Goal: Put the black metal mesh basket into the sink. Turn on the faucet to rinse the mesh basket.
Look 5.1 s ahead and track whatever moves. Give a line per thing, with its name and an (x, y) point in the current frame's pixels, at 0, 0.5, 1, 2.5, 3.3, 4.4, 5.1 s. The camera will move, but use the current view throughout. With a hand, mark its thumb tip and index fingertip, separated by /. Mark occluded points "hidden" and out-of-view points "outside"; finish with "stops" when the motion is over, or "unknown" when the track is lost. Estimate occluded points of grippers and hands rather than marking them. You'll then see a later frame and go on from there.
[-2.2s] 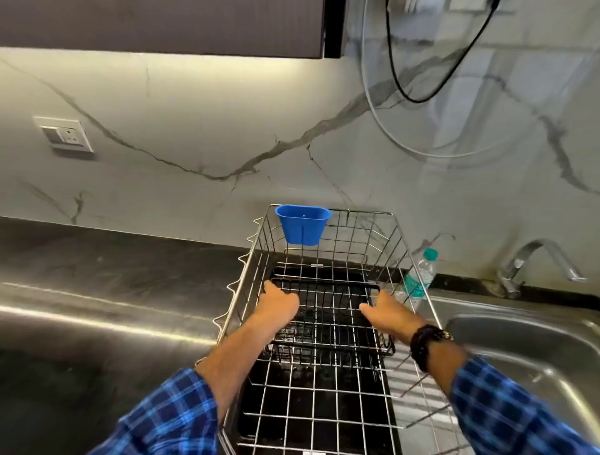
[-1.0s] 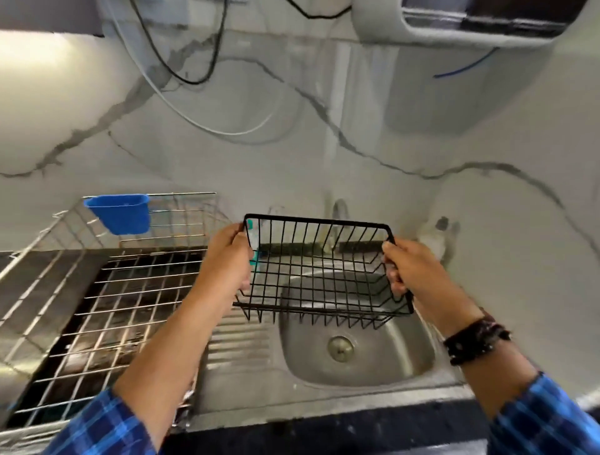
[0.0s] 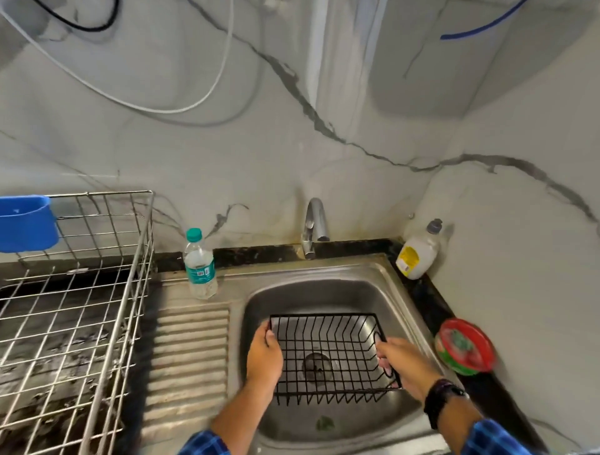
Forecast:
black wire mesh basket: (330, 356) (325, 345) (323, 339) (327, 336) (318, 325) (332, 315) (338, 293)
left hand: (269, 330)/(270, 318) (276, 349)/(267, 327) (277, 351)/(272, 329) (292, 249)/(295, 251) (273, 345)/(277, 336) (279, 315)/(289, 322) (279, 300)/(294, 311)
right hand: (376, 343)/(374, 349) (363, 334)/(361, 340) (361, 328)/(363, 337) (376, 358)/(369, 349) (336, 357)/(332, 333) (460, 348)/(457, 335) (455, 355)/(451, 342)

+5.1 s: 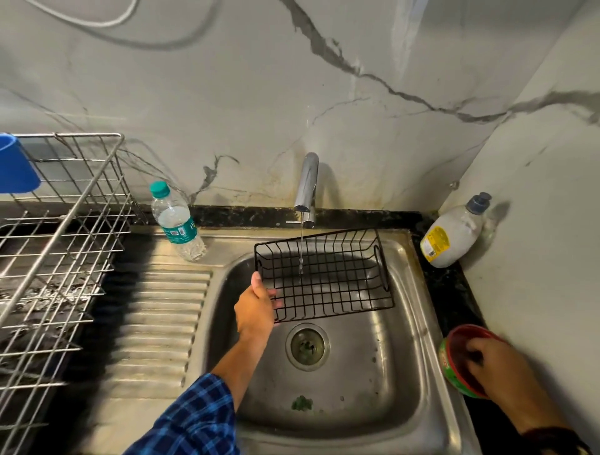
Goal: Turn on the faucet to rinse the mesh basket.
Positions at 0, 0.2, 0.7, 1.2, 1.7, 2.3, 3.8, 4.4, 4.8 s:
black wire mesh basket: (323, 276) (322, 280) (324, 279) (322, 265) (310, 276) (338, 290) (310, 268) (315, 259) (322, 269)
small green scrub sponge: hidden hidden hidden hidden (433, 325) (484, 353) (474, 353) stops
left hand: (255, 274)/(274, 288) (251, 274)/(270, 289) (250, 269)/(270, 284) (250, 266)/(255, 267) (239, 267)/(255, 281) (273, 273)/(283, 281) (253, 250)/(262, 241) (269, 241)/(283, 264) (257, 259)/(279, 267)
right hand: (471, 372)/(470, 354) (472, 367)/(472, 348) (472, 362)/(465, 344) (465, 348)/(461, 333) (423, 329)/(425, 321) (481, 360)/(479, 344) (351, 246)/(351, 259) (343, 249)/(362, 230) (314, 259)/(318, 232)

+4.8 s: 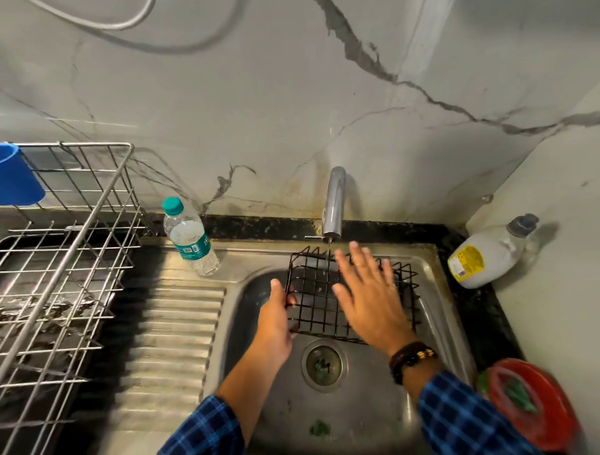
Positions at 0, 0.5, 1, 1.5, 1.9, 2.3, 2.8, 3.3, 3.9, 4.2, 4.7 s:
black wire mesh basket: (349, 296) (327, 289) (324, 283) (314, 290) (301, 301) (323, 298) (321, 288) (323, 287) (325, 294) (319, 300) (302, 303)
left hand: (275, 280)/(299, 287) (261, 274)/(286, 276) (260, 262)/(280, 276) (239, 267)/(264, 283) (242, 338)/(267, 344) (278, 263)/(303, 282) (276, 272)/(305, 285) (227, 296)/(250, 297) (285, 280)/(275, 282) (269, 299)/(256, 292) (262, 273)/(266, 266)
right hand: (339, 283)/(342, 252) (343, 254)/(350, 274) (323, 269)/(340, 245) (371, 263)/(376, 249) (293, 273)/(303, 232) (293, 263)/(291, 251) (355, 261)/(362, 237) (322, 284)/(336, 290) (321, 277)/(321, 255) (367, 266)/(382, 268) (306, 291)/(342, 288)

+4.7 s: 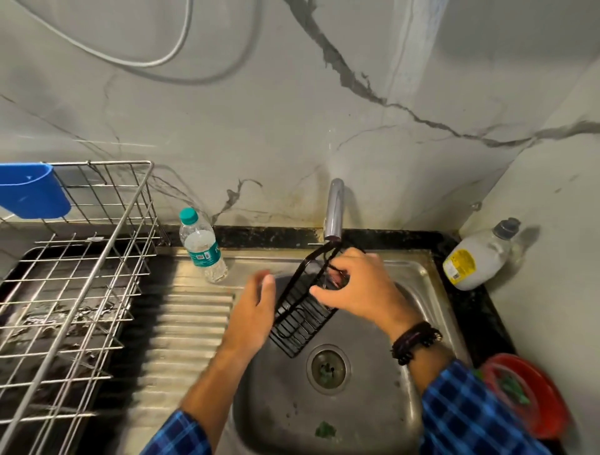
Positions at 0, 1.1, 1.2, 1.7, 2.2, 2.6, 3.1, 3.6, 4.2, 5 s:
black wire mesh basket: (307, 300) (328, 303) (329, 303) (306, 295) (326, 282) (357, 288) (378, 296) (372, 280) (360, 261) (348, 281)
left hand: (270, 275)/(273, 270) (338, 315)/(348, 337) (354, 320)/(356, 339) (273, 279)/(250, 256) (265, 268)/(262, 265) (291, 290)/(303, 284) (313, 296)/(323, 281) (310, 289)/(311, 279) (306, 286)/(304, 274) (293, 301)/(294, 285)
right hand: (311, 289)/(343, 287) (309, 239)/(321, 260) (318, 259)/(326, 268) (361, 258)/(344, 247) (388, 252)/(375, 241) (308, 281)/(298, 284) (347, 269)/(332, 269) (318, 278)/(310, 284) (310, 311)/(313, 307) (392, 246)/(398, 241)

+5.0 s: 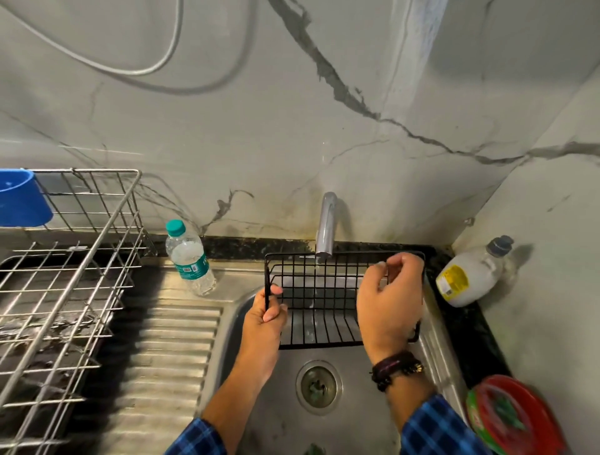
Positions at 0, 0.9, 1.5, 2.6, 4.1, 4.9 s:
black wire mesh basket: (339, 298) (336, 331) (333, 319) (344, 314) (330, 342) (319, 346)
left hand: (282, 318)/(283, 302) (272, 339)/(298, 342) (288, 346)/(303, 313) (270, 291)/(300, 302) (281, 340)/(275, 369) (264, 372)/(257, 368)
right hand: (384, 263)/(390, 258) (356, 292)/(355, 307) (382, 288)/(373, 292) (262, 290)/(269, 254) (391, 288)/(365, 316) (387, 390)/(384, 360)

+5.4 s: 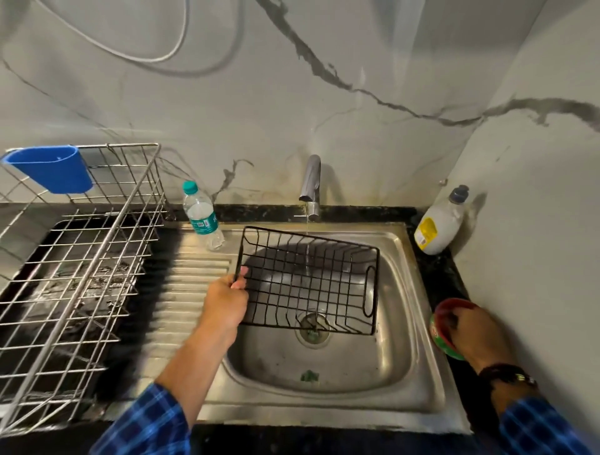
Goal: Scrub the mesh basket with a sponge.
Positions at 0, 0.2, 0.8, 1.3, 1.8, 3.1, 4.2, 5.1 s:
black wire mesh basket: (307, 281) (314, 288) (341, 294) (345, 309) (323, 304) (328, 291) (313, 278) (310, 282)
small green scrub sponge: (452, 321) (456, 321) (297, 294) hidden hidden hidden (339, 300) (333, 255)
left hand: (237, 294)/(248, 282) (244, 307)/(258, 289) (273, 318)/(280, 294) (279, 329)/(291, 303) (257, 334)/(260, 334) (253, 311)/(253, 316) (250, 296)/(248, 266) (249, 318)/(258, 293)
right hand: (447, 326)/(447, 318) (439, 319)/(445, 316) (295, 293)/(293, 296) (291, 297)/(284, 294) (323, 327)/(316, 324) (350, 309)/(346, 308) (350, 296)/(344, 297) (334, 254)/(333, 249)

